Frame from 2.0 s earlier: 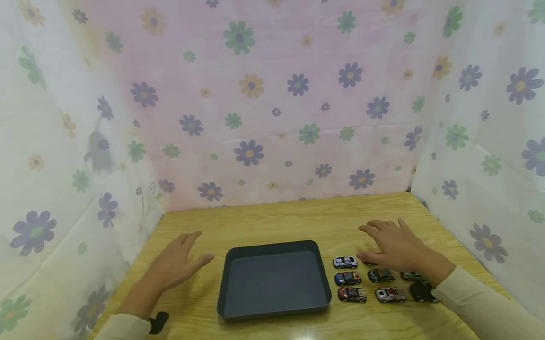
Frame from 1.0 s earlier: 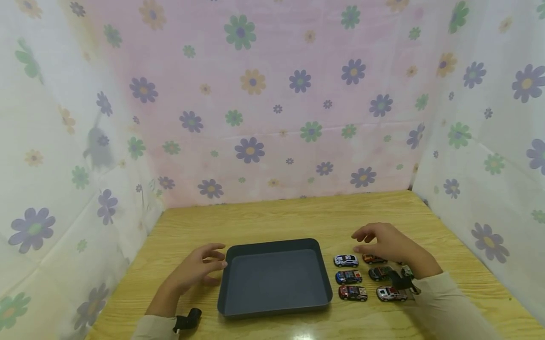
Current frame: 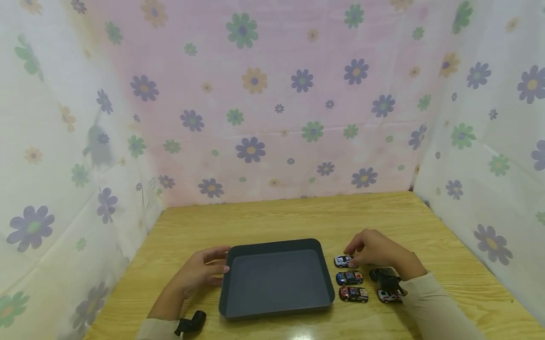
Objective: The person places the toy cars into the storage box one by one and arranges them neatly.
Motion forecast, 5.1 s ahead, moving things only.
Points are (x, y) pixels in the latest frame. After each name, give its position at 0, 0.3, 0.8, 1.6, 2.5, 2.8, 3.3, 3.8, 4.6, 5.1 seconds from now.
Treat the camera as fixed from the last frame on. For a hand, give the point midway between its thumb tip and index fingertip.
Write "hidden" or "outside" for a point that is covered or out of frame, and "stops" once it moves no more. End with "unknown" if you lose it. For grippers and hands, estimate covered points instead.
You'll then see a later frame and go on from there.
white toy car: (346, 262) (346, 261) (345, 260) (337, 248) (307, 249) (298, 250) (289, 256) (282, 259) (271, 261) (260, 263)
right hand: (340, 259) (341, 261) (340, 258) (333, 250) (302, 250) (294, 250) (284, 256) (278, 260) (266, 262) (255, 263)

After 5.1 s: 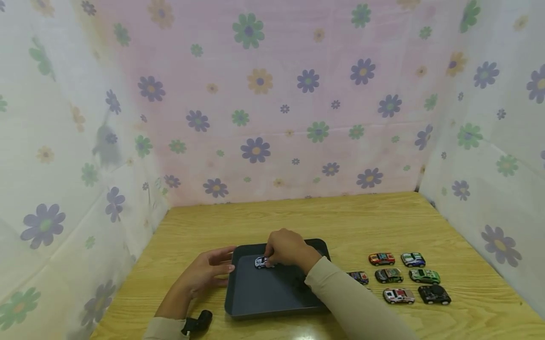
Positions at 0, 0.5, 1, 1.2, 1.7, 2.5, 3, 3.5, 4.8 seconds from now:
right hand: (260, 263) (252, 264) (250, 263) (250, 262) (253, 256) (284, 251) (313, 253) (339, 260) (352, 278)

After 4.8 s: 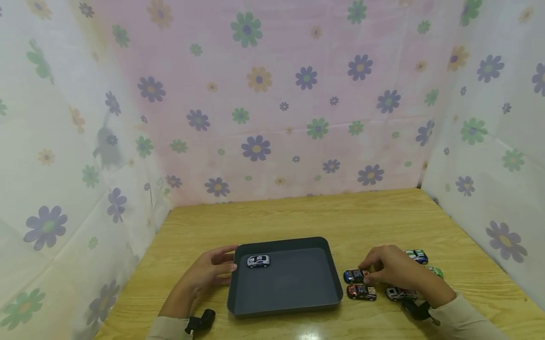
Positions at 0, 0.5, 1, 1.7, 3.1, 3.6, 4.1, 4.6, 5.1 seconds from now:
blue and black toy car: (357, 276) (356, 275) (354, 270) (345, 260) (308, 245) (292, 252) (285, 262) (286, 271) (286, 272)
right hand: (354, 275) (352, 274) (351, 268) (344, 261) (307, 246) (291, 253) (284, 261) (283, 269) (284, 272)

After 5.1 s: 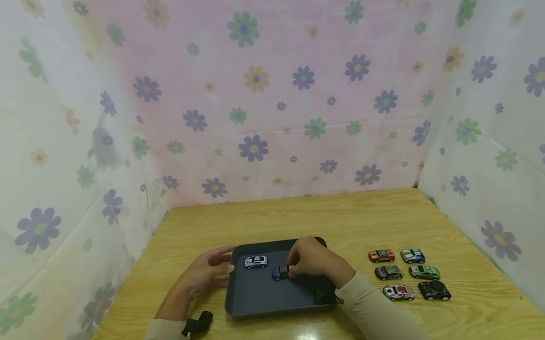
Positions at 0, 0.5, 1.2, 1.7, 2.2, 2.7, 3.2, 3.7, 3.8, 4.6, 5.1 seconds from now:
blue and black toy car: (284, 272) (283, 272) (275, 273) (264, 275) (256, 276) stops
right hand: (282, 272) (283, 272) (275, 274) (264, 277) (255, 278) (254, 274) (267, 259) (306, 252) (315, 252) (356, 273) (360, 284)

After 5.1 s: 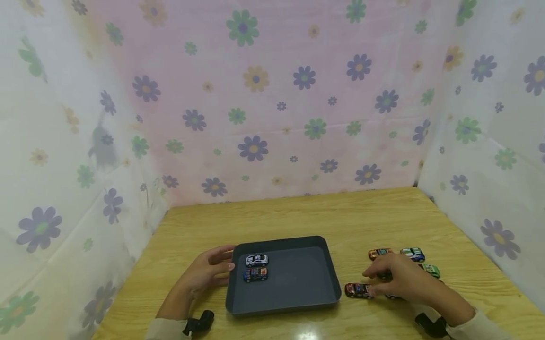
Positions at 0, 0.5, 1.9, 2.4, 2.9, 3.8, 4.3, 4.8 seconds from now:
red and black toy car: (359, 290) (358, 291) (360, 288) (357, 279) (344, 275) (315, 274) (301, 278) (296, 280)
right hand: (359, 283) (357, 289) (355, 287) (353, 279) (340, 276) (311, 275) (298, 278) (293, 280)

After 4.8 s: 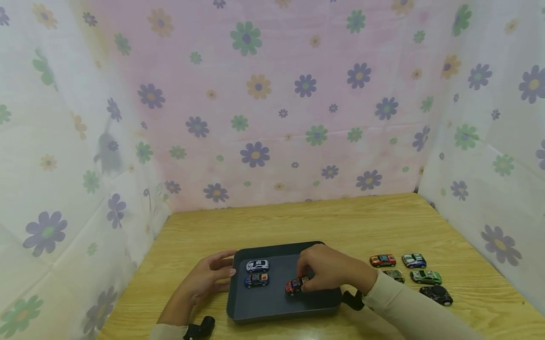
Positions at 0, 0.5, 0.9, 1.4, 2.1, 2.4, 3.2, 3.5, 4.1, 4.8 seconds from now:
red and black toy car: (298, 285) (290, 282) (280, 287) (273, 295) (258, 299) stops
right hand: (295, 285) (287, 283) (276, 286) (273, 297) (261, 302) (259, 302) (288, 269) (315, 254) (353, 239) (377, 252)

